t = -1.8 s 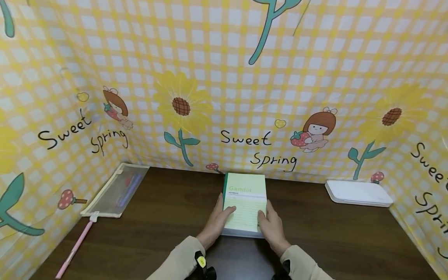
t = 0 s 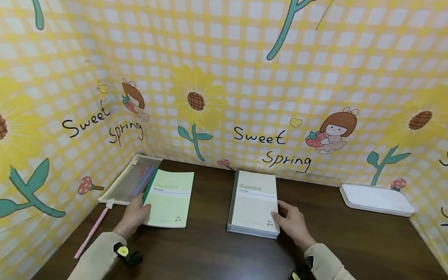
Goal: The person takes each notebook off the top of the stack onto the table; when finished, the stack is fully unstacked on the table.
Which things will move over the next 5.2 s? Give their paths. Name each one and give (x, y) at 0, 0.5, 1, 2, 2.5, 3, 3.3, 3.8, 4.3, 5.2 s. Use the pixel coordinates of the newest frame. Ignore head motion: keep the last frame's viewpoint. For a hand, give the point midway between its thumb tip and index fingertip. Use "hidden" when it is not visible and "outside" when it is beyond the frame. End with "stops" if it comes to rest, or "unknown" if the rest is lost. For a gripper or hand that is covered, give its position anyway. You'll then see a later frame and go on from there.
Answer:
beige Gambit notebook: (253, 201) (253, 201) (253, 201) (255, 200) (255, 199) (259, 197) (255, 195) (208, 185) (209, 198) (210, 200)
left hand: (145, 198) (141, 194) (143, 198) (233, 197) (232, 196) (236, 186) (230, 186) (184, 180) (186, 193) (210, 190)

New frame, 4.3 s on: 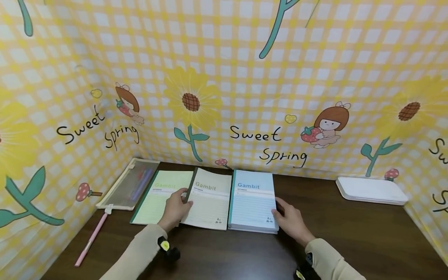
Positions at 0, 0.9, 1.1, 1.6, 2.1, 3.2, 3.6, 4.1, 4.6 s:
blue Gambit notebook: (253, 198) (253, 198) (253, 198) (254, 198) (265, 200) (302, 209) stops
left hand: (185, 194) (209, 190) (224, 195) (231, 203) (228, 196) stops
right hand: (265, 201) (265, 201) (265, 201) (263, 205) (273, 204) (311, 218) (308, 215) (260, 211) (260, 211)

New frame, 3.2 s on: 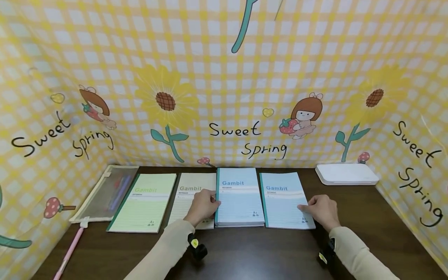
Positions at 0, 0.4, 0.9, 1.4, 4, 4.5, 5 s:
blue Gambit notebook: (239, 195) (239, 195) (239, 195) (240, 198) hidden hidden (119, 263)
right hand: (294, 208) (291, 205) (245, 207) (246, 206) (249, 203) stops

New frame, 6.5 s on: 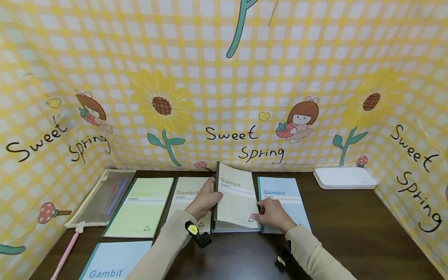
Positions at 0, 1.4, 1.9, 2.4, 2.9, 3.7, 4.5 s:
beige Gambit notebook: (236, 195) hidden hidden (188, 270) stops
right hand: (245, 208) (245, 208) (245, 208) (245, 209) (244, 208) (243, 212) (249, 198)

